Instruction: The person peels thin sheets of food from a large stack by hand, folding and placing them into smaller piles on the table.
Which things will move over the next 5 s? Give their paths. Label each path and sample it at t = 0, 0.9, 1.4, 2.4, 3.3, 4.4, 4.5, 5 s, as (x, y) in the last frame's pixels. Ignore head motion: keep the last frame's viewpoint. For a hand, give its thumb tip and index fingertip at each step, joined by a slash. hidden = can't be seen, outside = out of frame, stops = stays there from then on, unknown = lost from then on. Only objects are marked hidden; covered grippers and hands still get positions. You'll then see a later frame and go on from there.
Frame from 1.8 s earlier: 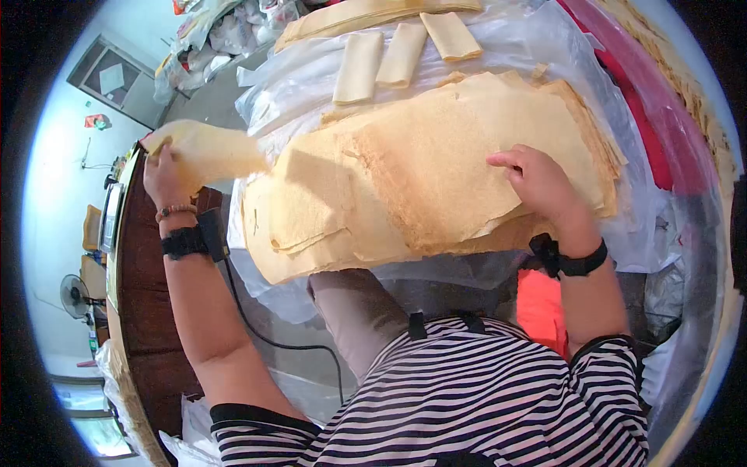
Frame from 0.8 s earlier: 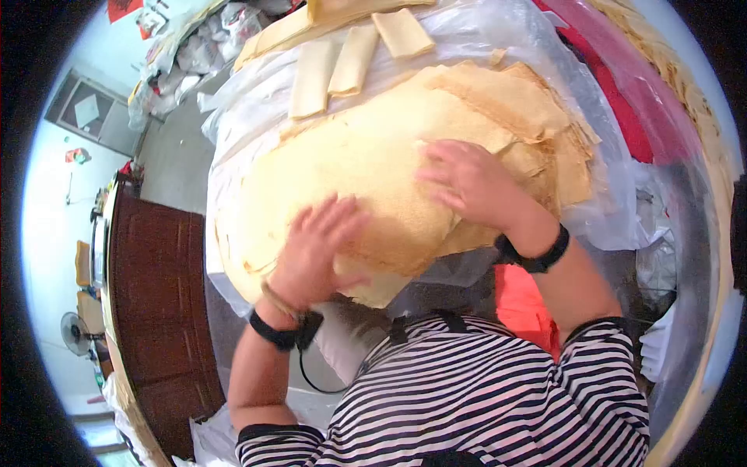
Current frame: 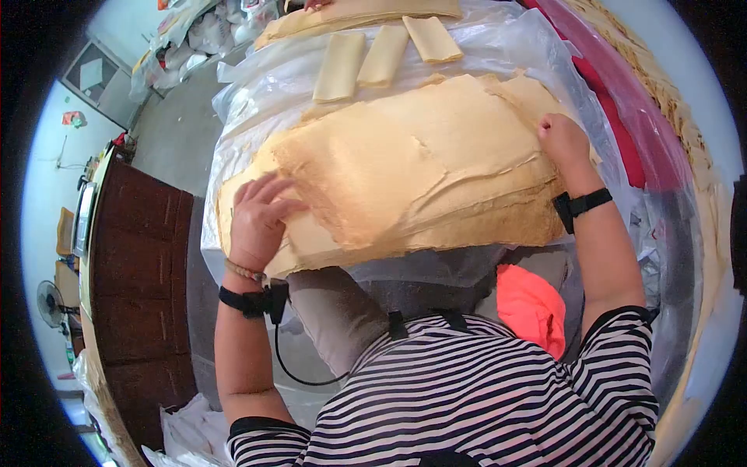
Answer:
pale rectangular food sheet: (479, 138) (467, 214) (362, 174) (312, 146) (338, 208) (357, 164) (379, 169) (401, 164)
left hand: (280, 209)/(300, 201) (408, 272)/(424, 257) (316, 204)/(321, 202) (306, 177)/(272, 147) (314, 254)/(322, 242) (338, 226)/(348, 205) (397, 238)/(397, 215) (353, 244)/(347, 224)
right hand: (542, 124)/(547, 126) (518, 228)/(499, 235) (478, 239)/(475, 186) (362, 195)/(351, 163) (430, 246)/(410, 215) (452, 95)/(462, 88) (467, 110)/(456, 124) (433, 159)/(421, 120)

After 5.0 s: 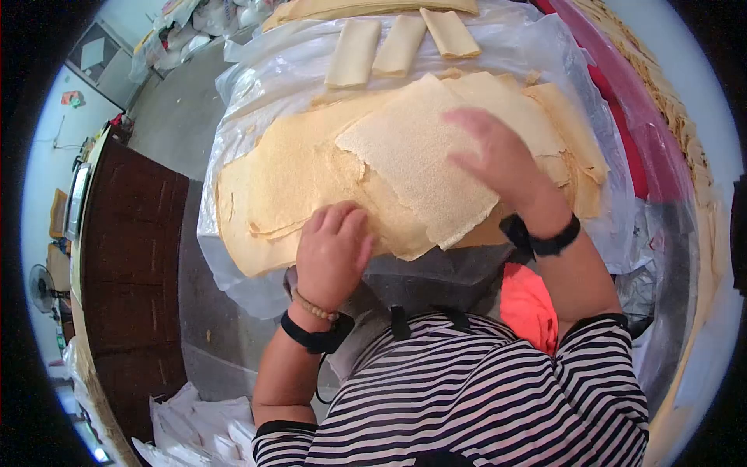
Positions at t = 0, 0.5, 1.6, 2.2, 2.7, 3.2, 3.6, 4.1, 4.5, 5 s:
yellow food sheet with browned edge: (394, 228) (422, 228) (493, 221) (493, 221) (493, 221) (493, 227) (481, 201) (467, 203) (458, 205) (475, 189)
pale rectangular food sheet: (423, 158) (435, 146) (504, 126) (479, 139) (476, 141) (470, 142) stops
left hand: (367, 238)/(363, 217) (390, 243)/(399, 217) (455, 126)/(455, 104) (428, 161)/(442, 150) (427, 182)/(436, 148) (438, 268)/(443, 202) (426, 235)/(413, 219) (407, 202)/(389, 208) (410, 206)/(391, 168) (420, 208)/(420, 194)
right hand: (456, 155)/(447, 114) (481, 210)/(466, 184) (552, 119)/(545, 112) (518, 169)/(512, 148) (509, 242)/(484, 217) (529, 223)/(518, 213) (526, 194)/(521, 189) (522, 195)/(528, 171) (478, 244)/(474, 201) (533, 195)/(526, 178)

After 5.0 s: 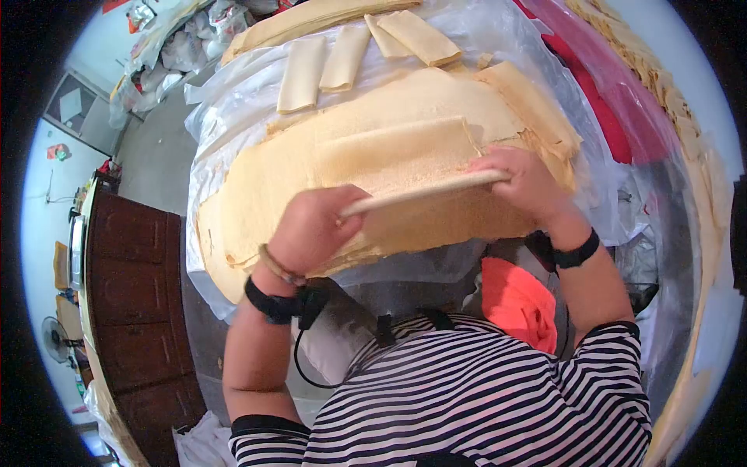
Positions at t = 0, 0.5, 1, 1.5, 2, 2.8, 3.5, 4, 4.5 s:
yellow food sheet with browned edge: (418, 190) (397, 158) (396, 154) (404, 160) (394, 89) (363, 47) stops
long thin yellow food sheet: hidden hidden hidden (356, 163) (356, 163) (356, 163) (356, 163) (356, 163) (319, 169)
left hand: (361, 221)/(361, 206) (329, 156)/(321, 136) (338, 148)/(330, 129) (374, 157)/(383, 133) (367, 100)/(363, 104) (393, 291)/(398, 282) (386, 323)/(382, 318) (346, 329)/(347, 319) (235, 262)/(236, 264)
right hand: (488, 184)/(477, 168) (464, 135)/(478, 145) (425, 155)/(434, 115) (404, 186)/(401, 141) (479, 243)/(475, 217) (443, 299)/(440, 293) (441, 284)/(438, 279) (445, 282)/(444, 278) (299, 275)/(288, 265)

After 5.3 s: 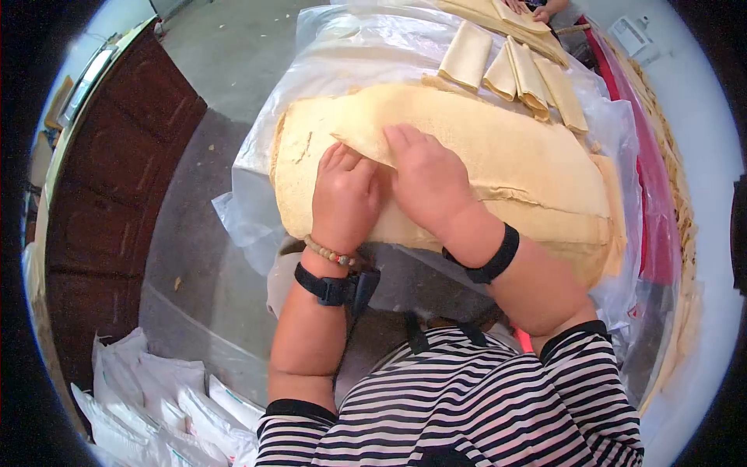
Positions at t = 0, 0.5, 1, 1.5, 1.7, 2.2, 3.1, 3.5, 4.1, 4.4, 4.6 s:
long thin yellow food sheet: (479, 146) (438, 88) (475, 152) (478, 153) (477, 146) (462, 142) (621, 132) (642, 143) (531, 158) (537, 158) (508, 160)
left hand: (374, 172)/(379, 160) (367, 123)/(353, 110) (326, 153)/(337, 134) (340, 152)/(334, 128) (351, 148)/(344, 121) (376, 145)/(380, 128) (389, 156)/(392, 140) (498, 199)/(511, 163) (460, 169)/(465, 172) (507, 163)/(502, 152) (451, 190)/(451, 189)
right hand: (396, 166)/(396, 137) (458, 69)/(448, 68) (393, 197)/(386, 151) (388, 155)/(377, 133) (384, 147)/(380, 137) (454, 99)/(457, 109) (716, 149)/(707, 139) unknown

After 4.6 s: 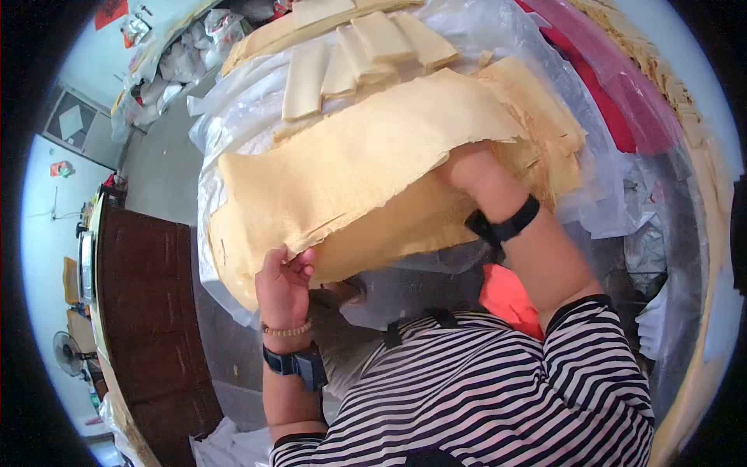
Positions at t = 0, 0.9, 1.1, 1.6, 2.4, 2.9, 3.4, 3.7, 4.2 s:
long thin yellow food sheet: (362, 158) (415, 149) (433, 145) (435, 130) (442, 115) (429, 147) (327, 166) (343, 128) (357, 138)
torn yellow food sheet section: hidden hidden hidden hidden hidden hidden (502, 114) (503, 99) (475, 121)
left hand: (277, 246)/(284, 242) (314, 259)/(330, 272) (376, 227)/(387, 226) (425, 160)/(409, 131) (361, 95)/(378, 87) (326, 164)/(339, 166) (236, 139)/(257, 129) (282, 112)/(296, 96) (328, 119)/(336, 109)
right hand: (419, 146)/(415, 127) (529, 116)/(524, 118) (529, 133)/(533, 122) (464, 182)/(463, 164) (500, 139)/(475, 151) (505, 109)/(494, 110) (523, 83)/(514, 72) (522, 85)/(504, 80) (399, 163)/(396, 162)

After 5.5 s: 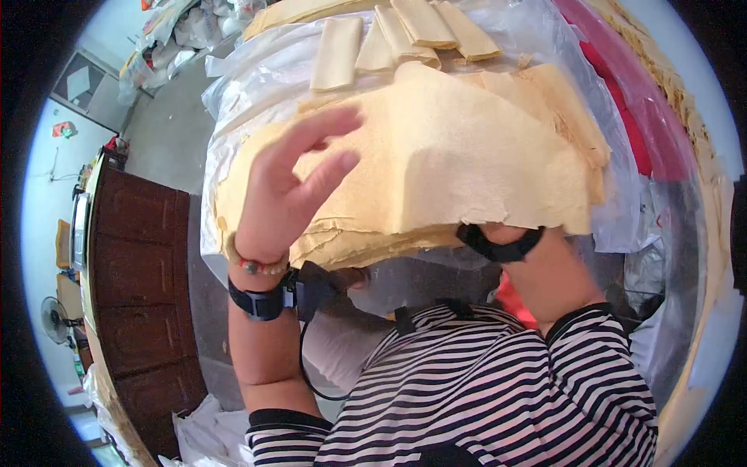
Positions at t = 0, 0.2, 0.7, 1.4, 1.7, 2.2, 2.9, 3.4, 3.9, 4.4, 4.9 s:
long thin yellow food sheet: (414, 158) (400, 168) (413, 164) (411, 143) (439, 160) (378, 127) (358, 151) (329, 158) (318, 160) (316, 173) (317, 164)
left hand: (354, 166)/(351, 120) (358, 242)/(354, 194) (381, 227)/(381, 202) (337, 100)/(331, 97) (382, 141)/(382, 115) (337, 179)/(334, 172) (291, 214)/(285, 207) (331, 227)/(320, 204) (272, 234)/(265, 226) (277, 233)/(274, 229) (283, 216)/(275, 207)
right hand: (458, 135)/(443, 117) (469, 149)/(453, 131) (470, 149)/(454, 131) (391, 188)/(390, 159) (390, 165)/(394, 140) (360, 190)/(356, 177) (321, 198)/(304, 187) (326, 183)/(342, 181) (313, 210)/(313, 198) (308, 157)/(329, 167) (342, 100)/(352, 110)

